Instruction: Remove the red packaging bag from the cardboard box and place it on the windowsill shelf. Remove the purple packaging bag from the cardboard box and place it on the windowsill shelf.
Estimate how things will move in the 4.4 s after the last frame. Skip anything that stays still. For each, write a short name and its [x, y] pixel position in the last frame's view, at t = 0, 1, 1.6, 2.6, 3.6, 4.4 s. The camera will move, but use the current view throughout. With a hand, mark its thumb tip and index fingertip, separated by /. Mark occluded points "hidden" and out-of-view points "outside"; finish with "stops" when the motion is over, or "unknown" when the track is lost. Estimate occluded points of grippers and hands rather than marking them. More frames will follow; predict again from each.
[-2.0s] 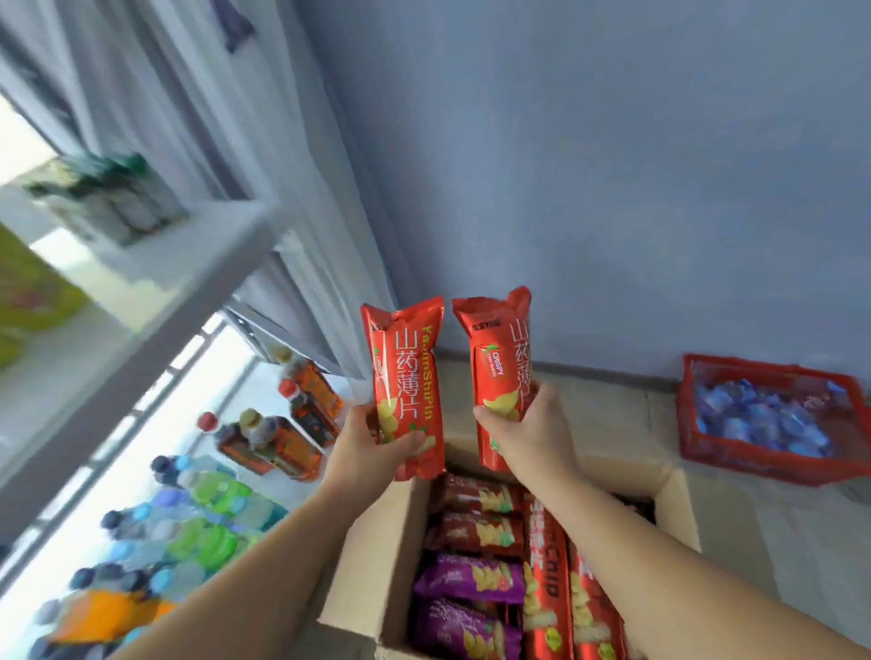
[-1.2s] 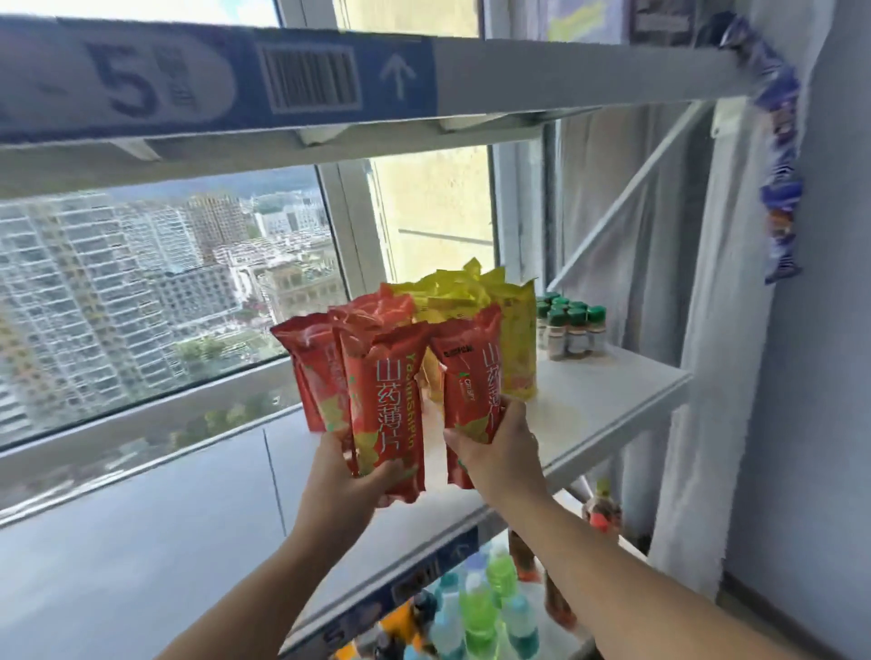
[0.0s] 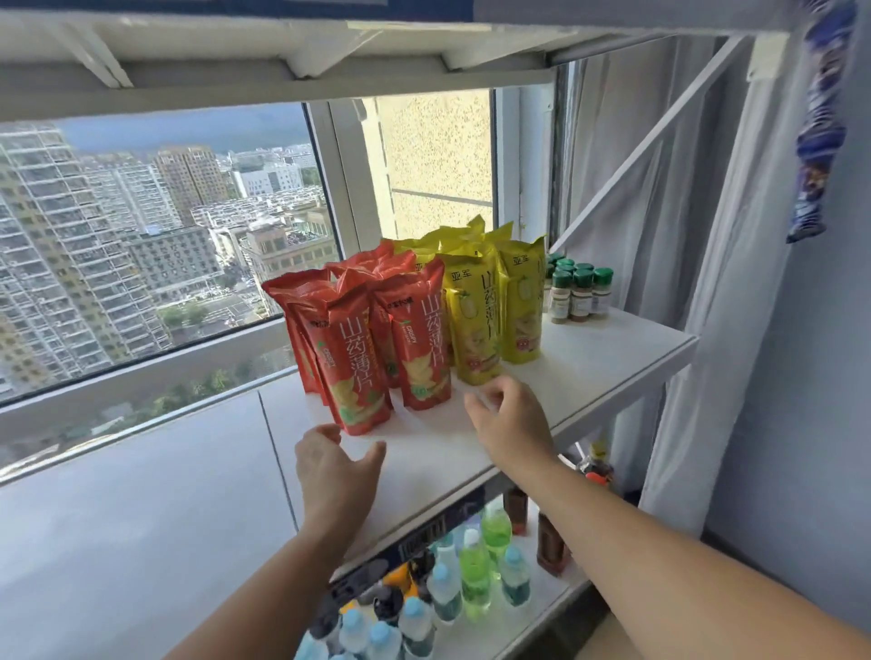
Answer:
purple yam chip bag: outside outside outside outside outside [500, 480]
purple yam chip bag: outside outside outside outside outside [592, 420]
left hand: [381, 440]/[337, 431] outside outside outside outside [523, 532]/[487, 491]
right hand: [468, 395]/[482, 394] outside outside outside outside [571, 482]/[601, 436]

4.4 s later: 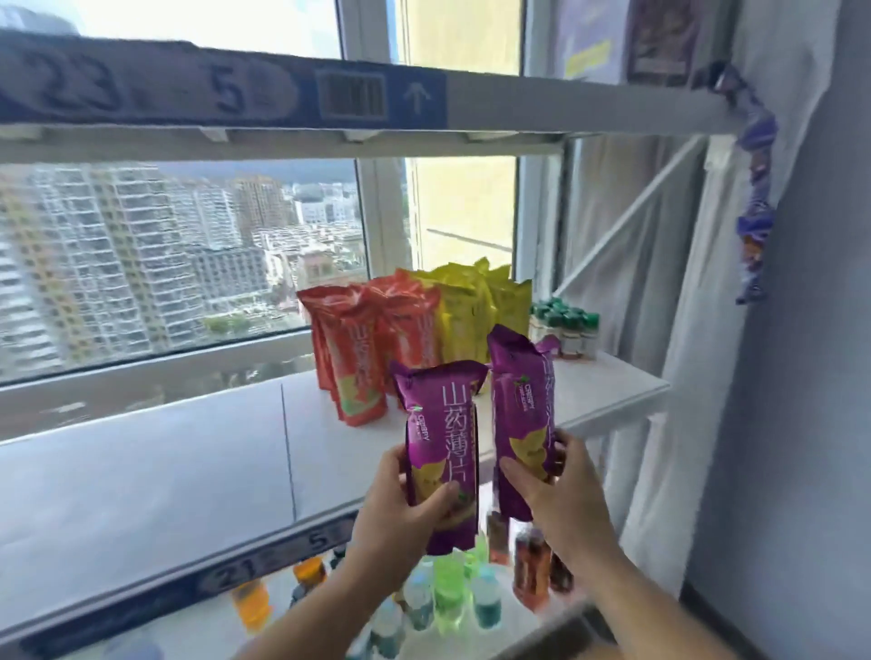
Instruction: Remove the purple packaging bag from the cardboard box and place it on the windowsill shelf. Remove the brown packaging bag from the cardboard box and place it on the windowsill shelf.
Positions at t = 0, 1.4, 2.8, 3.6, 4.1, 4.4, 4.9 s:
purple yam chip bag: [442, 453] [265, 344] hidden hidden hidden hidden hidden
purple yam chip bag: [524, 419] [286, 370] hidden hidden hidden hidden hidden
left hand: [453, 495]/[432, 462] [293, 376]/[273, 361] [657, 656]/outside outside outside outside outside
right hand: [499, 464]/[534, 436] [264, 405]/[316, 383] outside outside outside outside outside

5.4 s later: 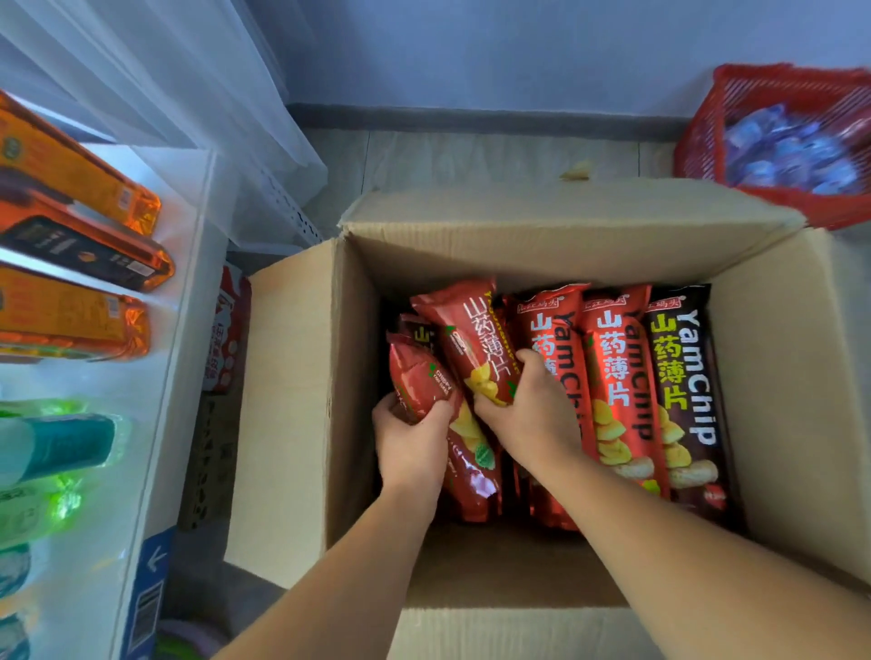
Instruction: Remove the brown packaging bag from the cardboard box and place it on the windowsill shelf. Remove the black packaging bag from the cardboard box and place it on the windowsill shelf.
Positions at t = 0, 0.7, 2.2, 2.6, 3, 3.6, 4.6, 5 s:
left hand: [451, 393]/[402, 389] [333, 433]/[162, 274] unknown
right hand: [469, 394]/[518, 350] [573, 284]/[736, 98] unknown

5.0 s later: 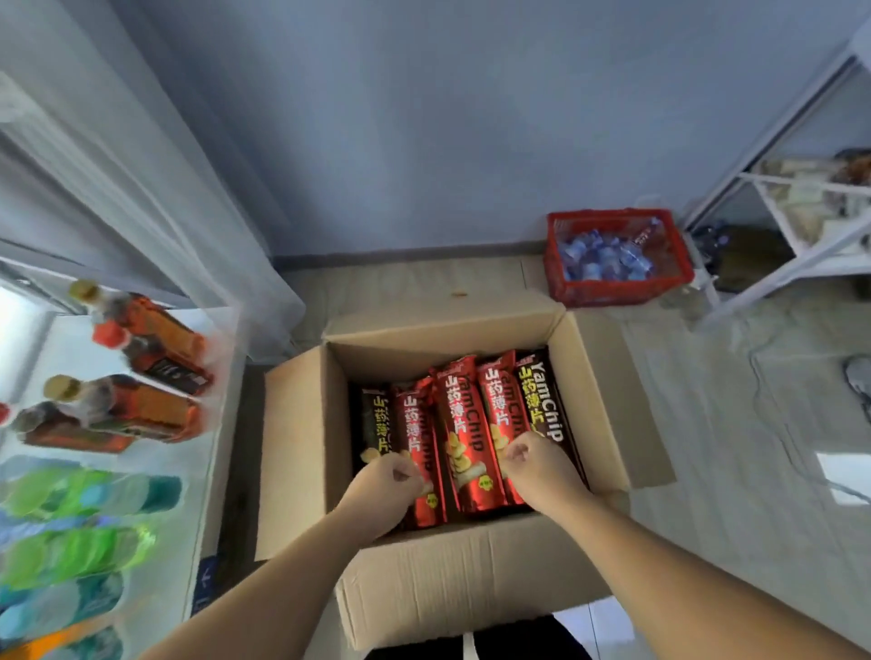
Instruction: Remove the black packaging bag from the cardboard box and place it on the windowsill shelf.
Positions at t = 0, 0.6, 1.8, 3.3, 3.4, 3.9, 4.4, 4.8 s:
tall red YamChip bag: [465, 435] [467, 427] [412, 371] hidden hidden hidden hidden hidden
tall red YamChip bag: [506, 419] [506, 439] [493, 366] hidden hidden hidden hidden hidden
left hand: [422, 475]/[422, 479] [481, 472]/[456, 459] [437, 426]/[415, 407] unknown
right hand: [502, 455]/[505, 457] [504, 456]/[525, 443] [487, 410]/[518, 372] unknown

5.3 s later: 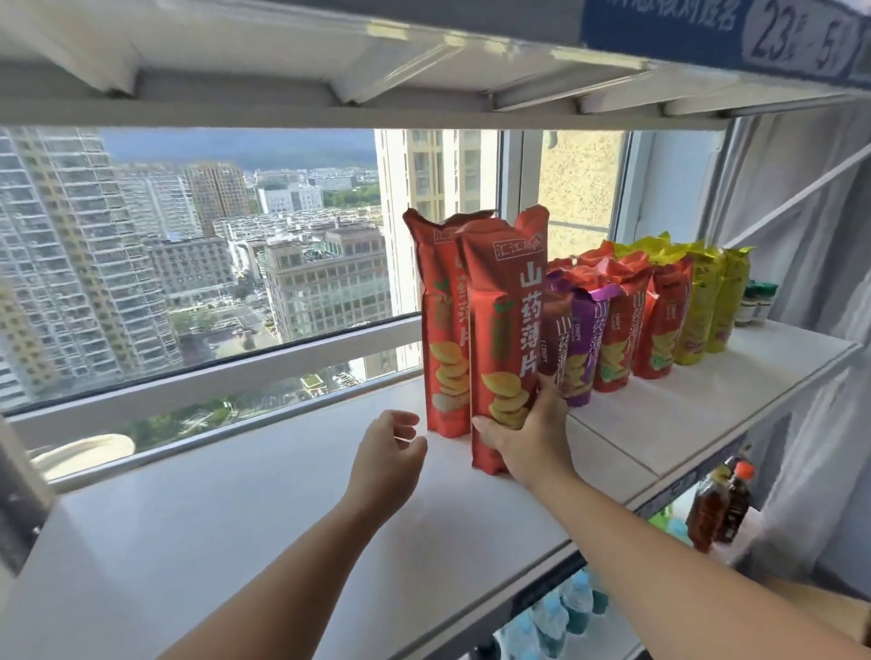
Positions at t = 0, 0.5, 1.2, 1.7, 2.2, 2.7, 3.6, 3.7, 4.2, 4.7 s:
left hand: [420, 437]/[417, 421] [527, 467]/[533, 470] outside outside outside outside outside outside outside outside
right hand: [472, 421]/[524, 375] [579, 449]/[586, 440] outside outside outside outside outside outside outside outside

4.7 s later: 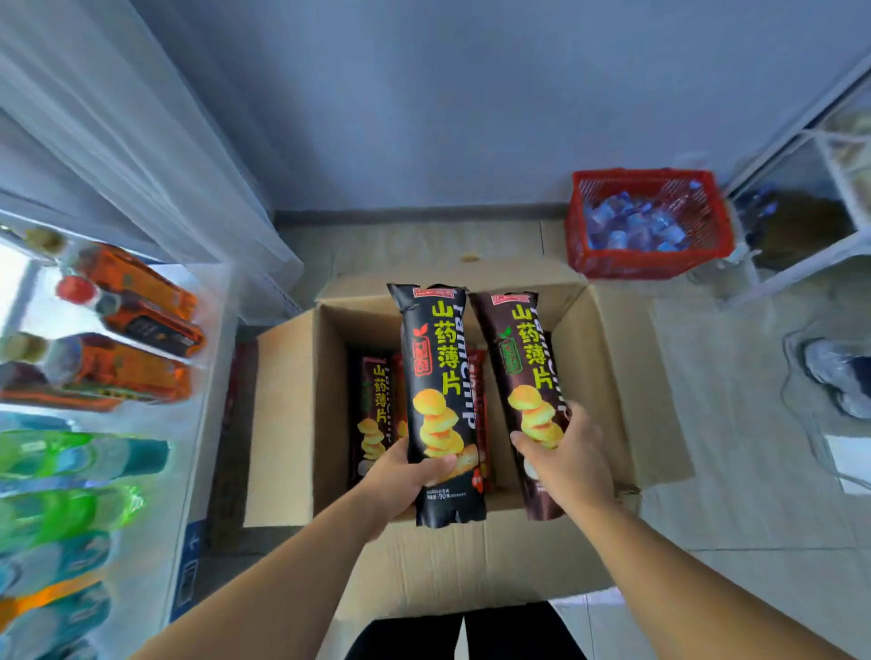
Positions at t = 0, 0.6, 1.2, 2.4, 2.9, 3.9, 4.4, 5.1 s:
tall black YamChip bag: [441, 404] [346, 374] hidden hidden hidden hidden hidden hidden
tall brown-black YamChip bag: [525, 397] [492, 336] outside hidden hidden hidden hidden hidden
left hand: [459, 462]/[445, 444] [385, 445]/[366, 413] outside unknown
right hand: [513, 435]/[557, 407] [480, 398]/[533, 348] outside unknown

